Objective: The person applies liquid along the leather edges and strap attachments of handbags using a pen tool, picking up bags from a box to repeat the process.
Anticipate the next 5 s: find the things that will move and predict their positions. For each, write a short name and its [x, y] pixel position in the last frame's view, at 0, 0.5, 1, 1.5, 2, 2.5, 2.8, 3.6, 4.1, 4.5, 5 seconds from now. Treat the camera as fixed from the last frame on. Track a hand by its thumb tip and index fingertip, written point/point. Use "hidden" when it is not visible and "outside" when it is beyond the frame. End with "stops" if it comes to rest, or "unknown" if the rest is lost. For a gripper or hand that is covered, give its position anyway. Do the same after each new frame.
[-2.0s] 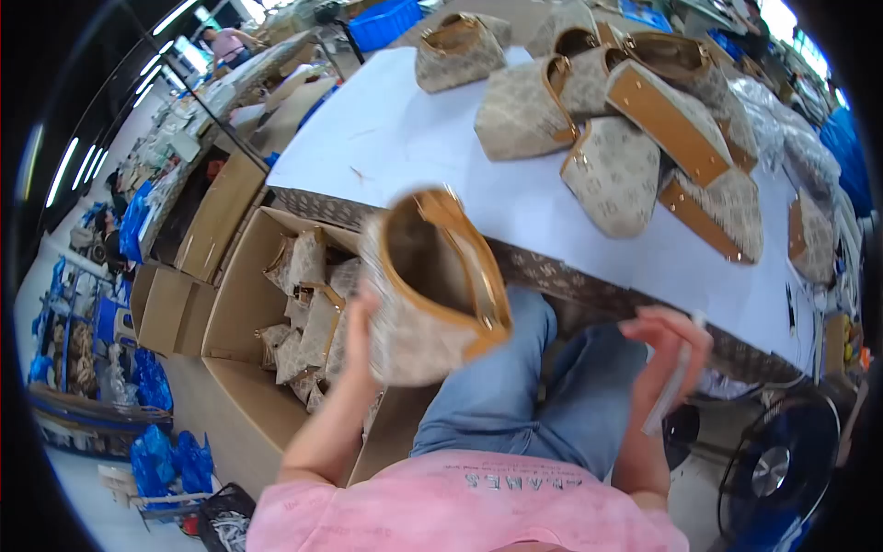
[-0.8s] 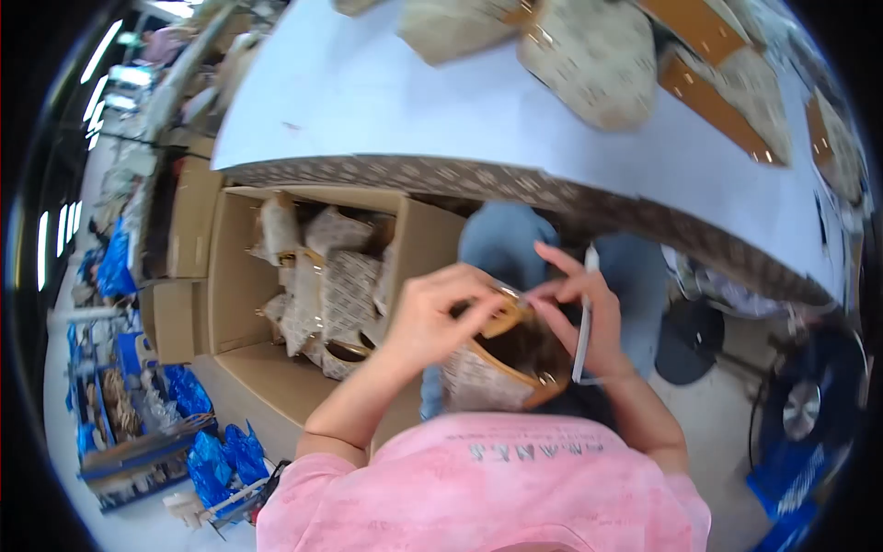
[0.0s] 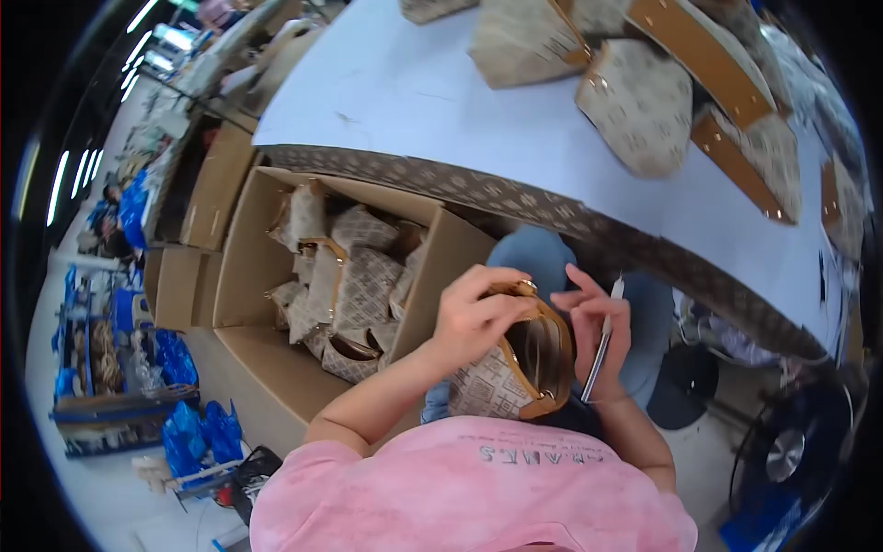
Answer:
beige patterned handbag with tan leather trim: [510, 356] [517, 357] [521, 357] [514, 365] [516, 359] [522, 355] [524, 356] [523, 357] [522, 358] [523, 357] [515, 299]
silver pen tool with white tip: [603, 342] [605, 340] [610, 358] [613, 349] [606, 352] [616, 343] [612, 349] [602, 350] [600, 350] [601, 349] [584, 371]
left hand: [524, 307]/[529, 301] [514, 314]/[521, 312] [525, 320]/[533, 319] [522, 319]/[529, 317] [519, 320]/[527, 319] [520, 318]/[526, 318] [522, 318]/[529, 320] [525, 323]/[537, 320] [524, 324]/[536, 322] [523, 324]/[538, 322] [501, 273]/[498, 256]
right hand: [570, 313]/[581, 310] [568, 325]/[561, 321] [565, 339]/[578, 333] [573, 334]/[585, 333] [562, 336]/[573, 332] [574, 330]/[582, 328] [568, 333]/[576, 330] [559, 326]/[570, 322] [558, 326]/[570, 322] [558, 326]/[570, 322] [537, 369]/[550, 352]

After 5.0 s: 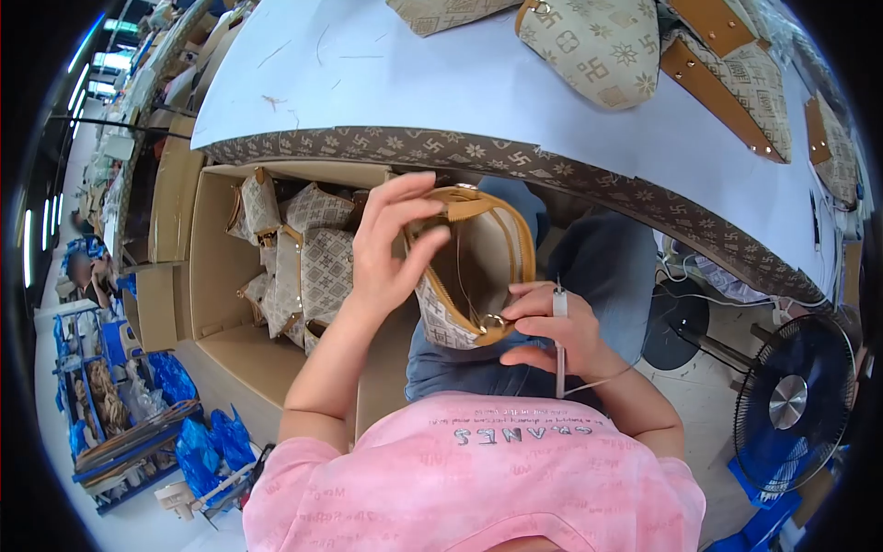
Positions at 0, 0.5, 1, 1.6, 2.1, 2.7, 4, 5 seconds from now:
beige patterned handbag with tan leather trim: [469, 269] [473, 256] [469, 268] [467, 269] [462, 269] [464, 268] [561, 316] [544, 320]
silver pen tool with white tip: [560, 341] [546, 334] [561, 347] [568, 345] [559, 351] [558, 354] [722, 326] [602, 314]
left hand: [450, 241]/[442, 223] [454, 329]/[445, 329] [464, 356]/[479, 333] [462, 355]/[472, 346] [468, 349]/[472, 343] [469, 350]/[475, 343] [517, 299]/[520, 266] [523, 281]/[520, 282]
right hand: [507, 343]/[518, 324] [493, 332]/[510, 322] [513, 361]/[519, 346] [510, 355]/[518, 350] [502, 359]/[513, 350] [502, 361]/[511, 353] [700, 320]/[693, 308] [541, 306]/[554, 302]

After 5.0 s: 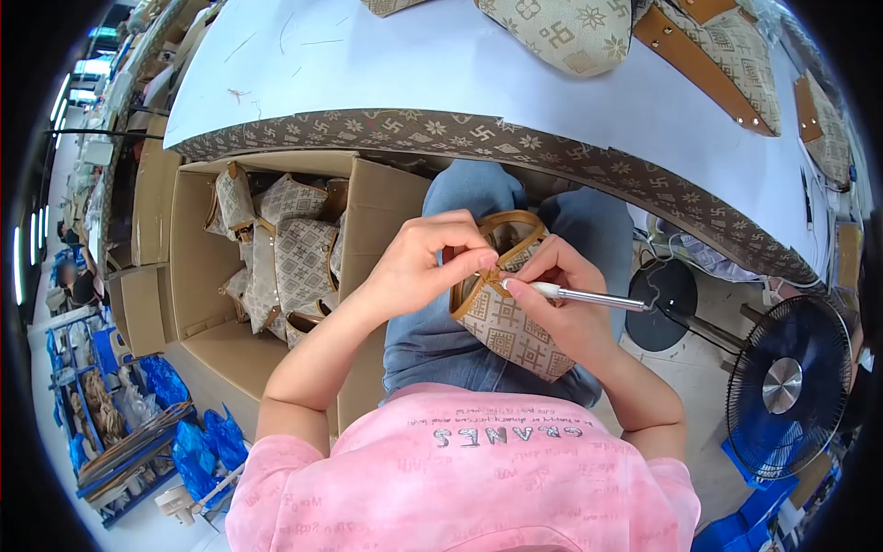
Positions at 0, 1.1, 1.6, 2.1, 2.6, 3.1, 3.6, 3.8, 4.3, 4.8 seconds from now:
beige patterned handbag with tan leather trim: [513, 304] [516, 305] [516, 306] [525, 298] [537, 290] [530, 291] stops
silver pen tool with white tip: [577, 295] hidden [574, 301] [639, 279] [671, 297] [608, 282] [603, 275] [604, 273] [602, 276] [587, 296]
left hand: [489, 263]/[487, 264] [497, 257]/[493, 272] [496, 257]/[493, 272] [449, 263]/[459, 248] [538, 223]/[537, 256] [500, 314]/[519, 274] [464, 299]/[484, 282] [467, 300]/[482, 284] [474, 287]/[482, 281] [479, 288]/[480, 274]

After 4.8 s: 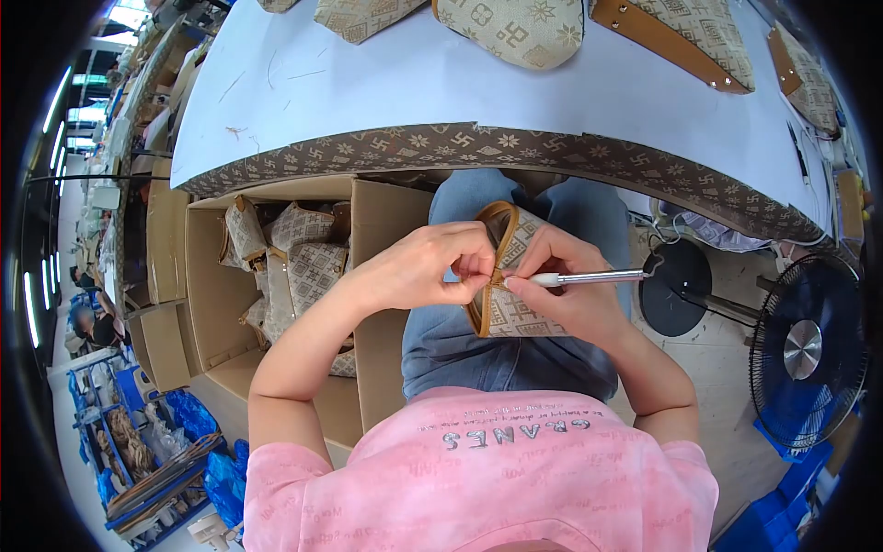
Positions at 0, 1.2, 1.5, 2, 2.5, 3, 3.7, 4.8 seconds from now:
silver pen tool with white tip: [579, 279] [579, 279] [578, 279] [578, 279] [588, 261] [581, 272] [575, 278] [618, 317]
left hand: [476, 285]/[475, 271] [481, 284]/[478, 271] [480, 283]/[479, 271] [481, 282]/[482, 270] [478, 284]/[483, 261] [478, 283]/[477, 272] [481, 279]/[476, 269] outside
right hand: [511, 283]/[528, 279] [514, 285]/[528, 280] [513, 288]/[528, 283] [513, 285]/[528, 283] [520, 274]/[539, 270] [518, 282]/[529, 277] [513, 283]/[527, 279] [570, 287]/[585, 296]

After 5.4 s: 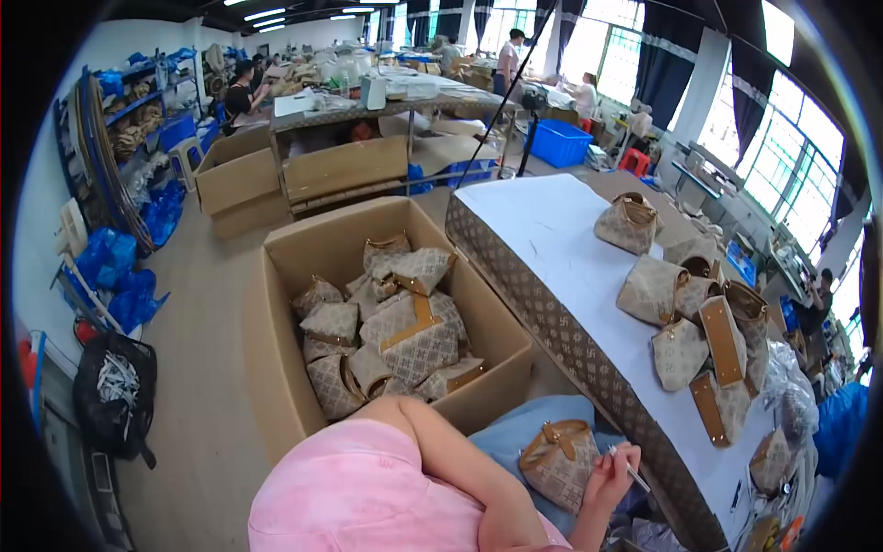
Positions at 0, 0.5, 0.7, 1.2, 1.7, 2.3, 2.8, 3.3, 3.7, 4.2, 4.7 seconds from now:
beige patterned handbag with tan leather trim: [560, 464] [560, 464] [560, 464] [560, 464] [560, 464] [560, 464] [571, 456] [566, 461] [567, 459] [566, 459] [569, 400]
silver pen tool with white tip: [631, 471] [635, 471] [638, 467] [639, 457] [651, 444] [646, 448] [644, 446] [626, 453] [625, 454] [624, 453] [696, 485]
left hand: outside outside outside outside [618, 469]/[642, 500] [587, 480]/[583, 508] [568, 405]/[575, 402] [579, 424]/[590, 421] [589, 428]/[595, 425] [587, 427]/[595, 421] [562, 371]/[566, 365]
right hand: [619, 453]/[621, 456] [629, 450]/[628, 458] [628, 446]/[628, 456] [622, 441]/[623, 445] [641, 424]/[641, 429] [640, 428]/[637, 432] [632, 430]/[633, 434] [601, 438]/[606, 442] [598, 438]/[605, 442] [597, 439]/[604, 441] [709, 468]/[701, 453]

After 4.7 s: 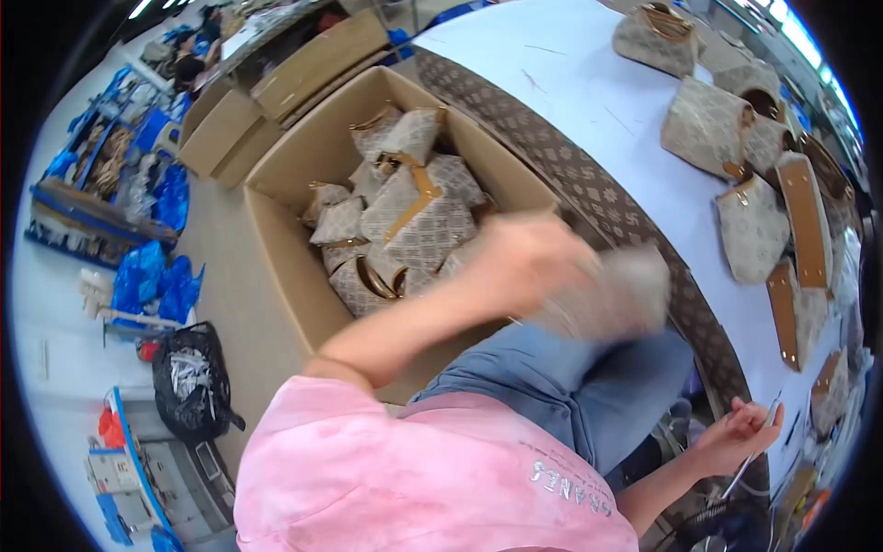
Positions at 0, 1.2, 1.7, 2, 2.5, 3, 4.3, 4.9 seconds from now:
silver pen tool with white tip: [751, 450] [751, 391] [756, 384] [755, 385] [753, 386] [753, 389] [772, 409] hidden
left hand: [575, 273]/[582, 262] [566, 165]/[577, 154] [524, 308]/[532, 306] [493, 324]/[512, 318] [497, 321]/[517, 314] [522, 298]/[539, 293] [600, 259]/[606, 244] unknown
right hand: [770, 431]/[768, 401] [773, 366]/[774, 368] [773, 354]/[774, 357] [771, 352]/[772, 355] [770, 353]/[769, 357] [770, 356]/[769, 361] [788, 385]/[788, 386] unknown

